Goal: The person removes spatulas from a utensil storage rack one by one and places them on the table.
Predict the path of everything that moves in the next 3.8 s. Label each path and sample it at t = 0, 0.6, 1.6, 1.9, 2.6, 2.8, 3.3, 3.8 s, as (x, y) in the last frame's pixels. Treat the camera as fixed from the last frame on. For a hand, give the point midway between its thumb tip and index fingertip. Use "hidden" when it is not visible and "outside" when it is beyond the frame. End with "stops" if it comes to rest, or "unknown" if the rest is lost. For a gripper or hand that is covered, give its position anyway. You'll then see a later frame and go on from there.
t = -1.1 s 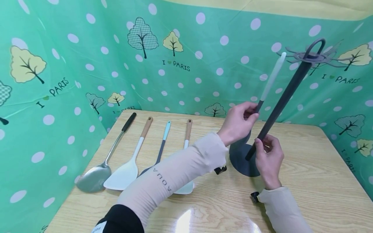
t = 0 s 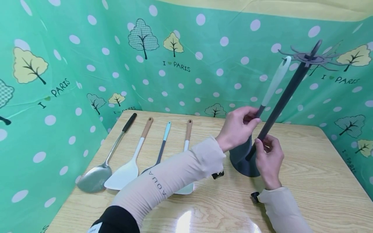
dark gray spatula with mint handle: (259, 113) (259, 113) (244, 119) (238, 121) (233, 127) (231, 130) (227, 134) (221, 140)
left hand: (260, 116) (260, 116) (247, 121) (240, 125) (236, 129) (234, 131) (230, 135) (224, 137)

